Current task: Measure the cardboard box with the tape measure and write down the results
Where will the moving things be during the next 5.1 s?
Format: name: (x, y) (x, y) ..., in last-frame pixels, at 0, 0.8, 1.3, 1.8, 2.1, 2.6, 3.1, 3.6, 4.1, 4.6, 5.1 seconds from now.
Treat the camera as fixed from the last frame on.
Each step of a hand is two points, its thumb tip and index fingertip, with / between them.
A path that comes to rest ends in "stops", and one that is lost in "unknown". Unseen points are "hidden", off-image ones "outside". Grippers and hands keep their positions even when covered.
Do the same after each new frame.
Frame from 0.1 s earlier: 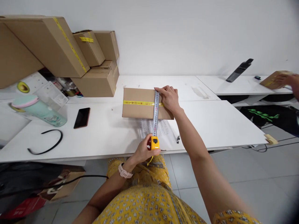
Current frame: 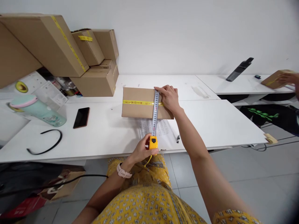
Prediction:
cardboard box with yellow tape: (147, 103) (142, 113) (151, 105) stops
yellow tape measure: (153, 143) (146, 150) (146, 149) (132, 116) (132, 113) (136, 111) (149, 105) (147, 102) stops
black and clear pen: (178, 138) (178, 138) (178, 138) (178, 138) (178, 138) (178, 138) (178, 138) (178, 138) (178, 138) (180, 136) (160, 129)
left hand: (159, 150)/(155, 141) (151, 159)/(148, 143) (151, 157)/(148, 143) (138, 125)/(134, 107) (133, 118)/(136, 104) (140, 119)/(139, 96) (151, 115)/(156, 105) (150, 137)/(154, 132) (145, 151)/(147, 143) (145, 152)/(148, 145) (154, 152)/(156, 144)
right hand: (162, 92)/(154, 88) (153, 105)/(153, 100) (169, 114)/(169, 108) (161, 134)/(165, 128) (161, 136)/(165, 131) (161, 136)/(165, 130) (162, 137)/(161, 133) (162, 137)/(161, 133) (165, 136)/(165, 132) (181, 130)/(179, 128) (167, 129)/(160, 133)

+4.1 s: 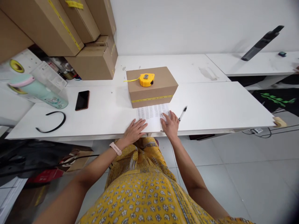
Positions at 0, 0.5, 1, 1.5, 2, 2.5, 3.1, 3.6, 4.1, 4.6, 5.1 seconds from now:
black and clear pen: (182, 114) (182, 116) (168, 116) (162, 120) (168, 114) stops
left hand: (144, 132)/(147, 125) (145, 133)/(147, 127) (153, 133)/(156, 126) stops
right hand: (165, 118)/(165, 114) (182, 112)/(180, 111) (167, 110)/(159, 114) (152, 114)/(154, 115) (153, 115)/(157, 118) stops

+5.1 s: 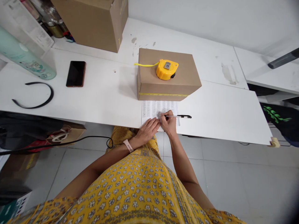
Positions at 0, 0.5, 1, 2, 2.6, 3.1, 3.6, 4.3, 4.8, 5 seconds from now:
yellow tape measure: (167, 69) (167, 69) (167, 69) (167, 69) (167, 69) (167, 69) (169, 74) (168, 76) (118, 60) (125, 62)
black and clear pen: (177, 116) (177, 116) (178, 116) (177, 116) (190, 125) (196, 131) stops
left hand: (157, 131)/(160, 123) (157, 131)/(160, 123) (157, 131)/(160, 123) (156, 131)/(161, 124) (156, 130)/(160, 124) (160, 99)/(160, 90) (176, 81)/(172, 70) (173, 71)/(163, 66) (124, 51)/(115, 58) (132, 54)/(123, 64)
right hand: (162, 114)/(164, 117) (162, 114)/(164, 118) (162, 114)/(164, 118) (162, 114)/(165, 117) (179, 112)/(178, 113) (193, 118)/(191, 108) (203, 111)/(202, 105) (212, 72)/(203, 84) (207, 71)/(204, 76) (196, 69)/(196, 74)

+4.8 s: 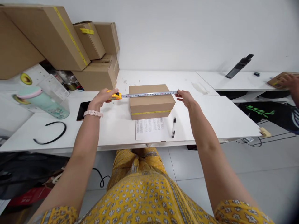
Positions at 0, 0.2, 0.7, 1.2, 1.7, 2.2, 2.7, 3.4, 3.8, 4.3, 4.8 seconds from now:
yellow tape measure: (116, 96) (121, 96) (122, 98) (119, 99) (118, 98) (118, 100) (145, 130) (162, 123) (161, 124) (131, 124) (121, 105)
left hand: (119, 91)/(114, 95) (125, 91)/(120, 97) (127, 91)/(125, 97) (125, 93)/(125, 98) (124, 92)/(125, 98) (124, 93)/(124, 100) (150, 124)/(150, 121) (165, 112)/(161, 117) (166, 115)/(160, 118) (135, 123)/(127, 116) (121, 98)/(121, 97)
right hand: (177, 90)/(177, 94) (169, 91)/(171, 94) (167, 91)/(171, 95) (165, 92)/(168, 96) (166, 93)/(165, 92) (166, 93)/(166, 94) (160, 80)/(161, 82) (149, 86)/(150, 89) (149, 86)/(150, 89) (173, 92)/(170, 93) (168, 88)/(171, 94)

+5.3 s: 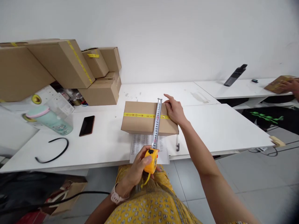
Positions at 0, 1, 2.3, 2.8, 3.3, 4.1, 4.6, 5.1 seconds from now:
yellow tape measure: (150, 161) (153, 168) (147, 170) (140, 144) (149, 113) stops
black and clear pen: (178, 143) (178, 143) (178, 143) (178, 143) (178, 143) (185, 133) (165, 123) (165, 127)
left hand: (152, 155)/(153, 148) (153, 165)/(155, 154) (150, 181)/(151, 162) (146, 152)/(137, 132) (152, 115)/(152, 107) (163, 165)/(164, 155) (162, 158)/(167, 154) (162, 158)/(167, 152)
right hand: (167, 103)/(163, 95) (165, 104)/(159, 101) (193, 127)/(186, 126) (155, 161)/(154, 152) (162, 156)/(160, 147) (193, 141)/(188, 136) (180, 137)/(168, 139) (164, 139)/(166, 141)

